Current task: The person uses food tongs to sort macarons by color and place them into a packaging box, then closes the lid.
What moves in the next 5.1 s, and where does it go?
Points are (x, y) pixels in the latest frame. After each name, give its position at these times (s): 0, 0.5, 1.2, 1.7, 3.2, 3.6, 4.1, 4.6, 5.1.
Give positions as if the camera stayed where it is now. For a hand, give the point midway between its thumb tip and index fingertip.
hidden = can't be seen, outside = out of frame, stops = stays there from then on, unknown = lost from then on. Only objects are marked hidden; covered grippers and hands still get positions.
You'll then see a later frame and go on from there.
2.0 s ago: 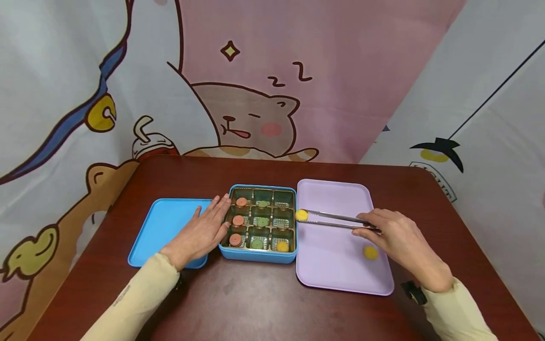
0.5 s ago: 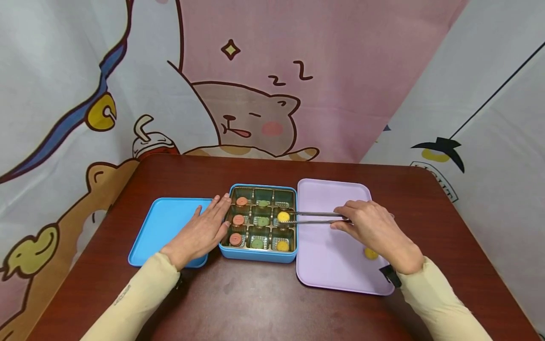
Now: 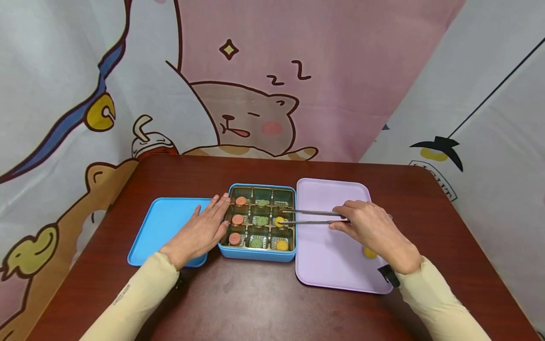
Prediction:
metal food tongs: (337, 218) (348, 218) (380, 235) (402, 243) (434, 268) (434, 269) (422, 259) (405, 245) (394, 235)
yellow macaron: (370, 252) (370, 252) (370, 252) (370, 252) (370, 252) (371, 251) (362, 244) (347, 230) (335, 222)
right hand: (339, 222) (351, 224) (388, 242) (410, 251) (444, 276) (443, 273) (430, 266) (412, 251) (398, 241)

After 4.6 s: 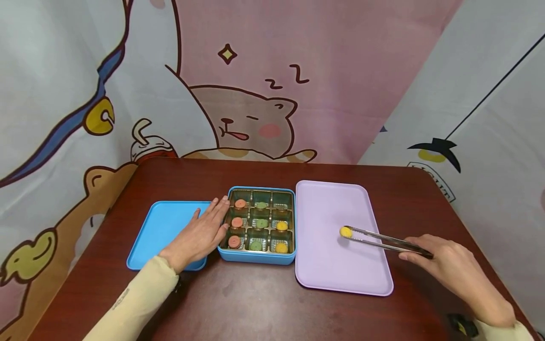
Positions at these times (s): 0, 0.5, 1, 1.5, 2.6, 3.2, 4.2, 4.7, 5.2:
metal food tongs: (404, 246) (393, 236) (379, 224) (367, 216) (349, 204) (337, 202) (330, 199) (334, 198) (374, 214)
yellow macaron: (346, 232) (334, 224) (321, 211) (310, 204) (293, 196) (285, 198) (282, 201) (281, 206) (281, 206)
right hand: (412, 252) (397, 243) (383, 231) (371, 222) (353, 210) (341, 208) (333, 201) (340, 202) (380, 218)

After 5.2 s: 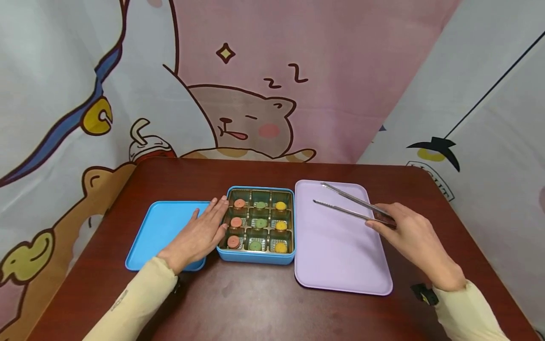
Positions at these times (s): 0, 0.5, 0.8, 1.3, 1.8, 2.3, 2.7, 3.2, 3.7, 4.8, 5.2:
metal food tongs: (373, 214) (415, 230) (426, 236) (434, 247) (437, 254) stops
blue square box lid: (170, 235) (170, 235) (170, 235) (170, 235) (170, 235) (170, 235) (170, 235) (170, 235) (170, 235) (170, 237) (163, 245)
right hand: (379, 218) (421, 233) (432, 240) (446, 251) (445, 257) (431, 241) (376, 230) (311, 234) (299, 233) (296, 237) unknown

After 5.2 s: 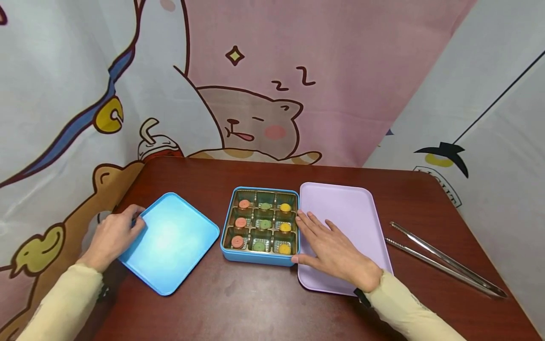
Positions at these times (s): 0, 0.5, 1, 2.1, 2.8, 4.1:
blue square box lid: (169, 242) (167, 239) (161, 225) (210, 181) (256, 180) (272, 181)
left hand: (146, 217) (143, 209) (137, 197) (182, 158) (230, 159) (229, 180)

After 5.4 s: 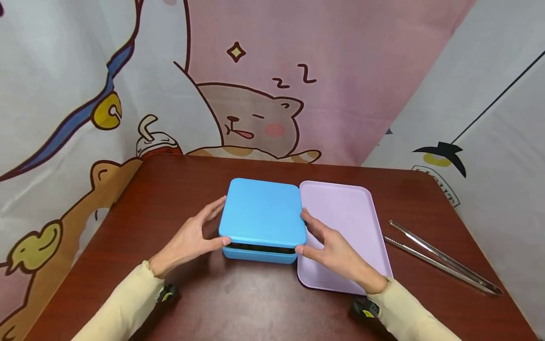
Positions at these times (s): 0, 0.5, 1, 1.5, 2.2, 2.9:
left hand: (234, 218) (234, 226) (236, 228) (237, 225) (251, 200) (253, 206)
right hand: (304, 230) (301, 236) (302, 238) (301, 235) (294, 212) (298, 221)

